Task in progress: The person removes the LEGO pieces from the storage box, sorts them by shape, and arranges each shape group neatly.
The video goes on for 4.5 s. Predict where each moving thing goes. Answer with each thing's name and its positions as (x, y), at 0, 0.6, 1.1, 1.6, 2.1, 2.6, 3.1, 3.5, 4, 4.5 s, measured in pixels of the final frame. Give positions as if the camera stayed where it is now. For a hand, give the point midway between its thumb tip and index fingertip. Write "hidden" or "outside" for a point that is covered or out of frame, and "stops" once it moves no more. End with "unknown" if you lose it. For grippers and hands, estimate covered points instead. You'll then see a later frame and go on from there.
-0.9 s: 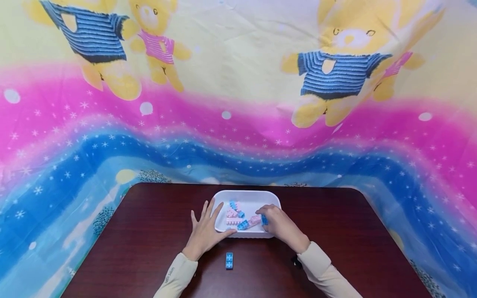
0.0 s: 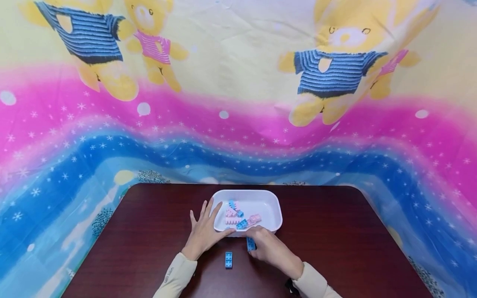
blue rectangular LEGO brick: (251, 244) (243, 255) (242, 256) (239, 257) stops
right hand: (246, 243) (241, 257) (239, 258) (236, 258) (236, 259) (238, 247) (245, 232) (250, 220) (252, 212) (253, 208)

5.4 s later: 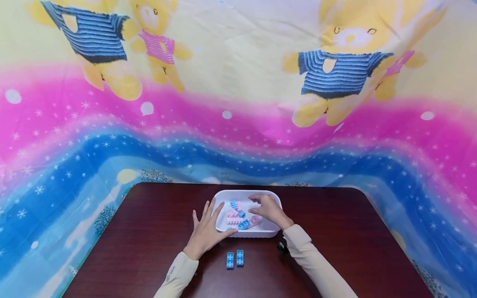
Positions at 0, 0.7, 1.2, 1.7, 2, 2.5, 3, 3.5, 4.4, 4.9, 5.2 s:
right hand: (251, 206) (247, 205) (242, 205) stops

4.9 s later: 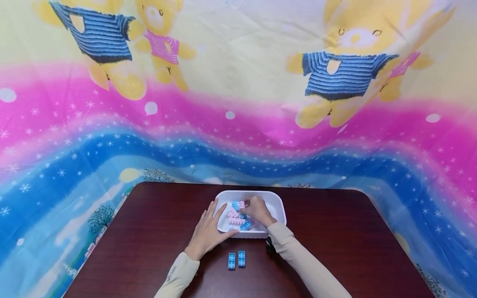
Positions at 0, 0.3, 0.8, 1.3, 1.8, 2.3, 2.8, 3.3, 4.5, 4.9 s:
pink rectangular LEGO brick: (241, 205) (242, 205) (244, 206) (246, 207) (247, 209) (249, 215) (251, 224) (252, 234) (253, 252) (253, 254)
right hand: (243, 208) (244, 208) (245, 208) (247, 209) (246, 210) (248, 217) (248, 226) (249, 236) (248, 256) (248, 259)

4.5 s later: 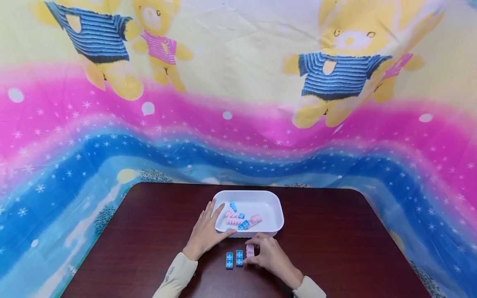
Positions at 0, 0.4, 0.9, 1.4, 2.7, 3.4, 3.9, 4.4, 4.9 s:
right hand: (246, 255) (246, 259) (246, 260) (245, 261) (245, 253) (246, 236) (244, 225) (241, 218) (238, 211)

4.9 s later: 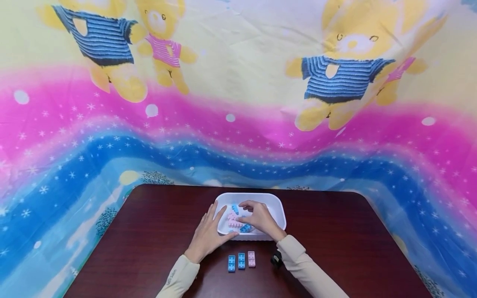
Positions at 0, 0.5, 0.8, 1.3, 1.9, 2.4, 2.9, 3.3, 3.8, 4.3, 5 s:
blue rectangular LEGO brick: (235, 209) (235, 209) (235, 209) (235, 209) (235, 208) (235, 209) (235, 208) (236, 209) (239, 210) (243, 213) (247, 220)
right hand: (240, 213) (238, 211) (238, 211) (239, 210) (238, 210) (237, 210) (236, 212) (237, 213) (240, 213) (243, 215) (247, 222)

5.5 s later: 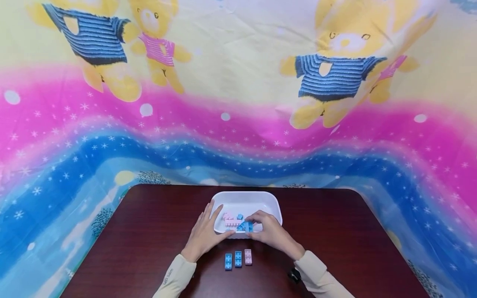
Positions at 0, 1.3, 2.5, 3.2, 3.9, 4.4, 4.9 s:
blue rectangular LEGO brick: (250, 227) (258, 249) (258, 254) stops
right hand: (248, 229) (256, 252) (256, 259) (255, 253) (251, 235) (248, 222) (245, 218)

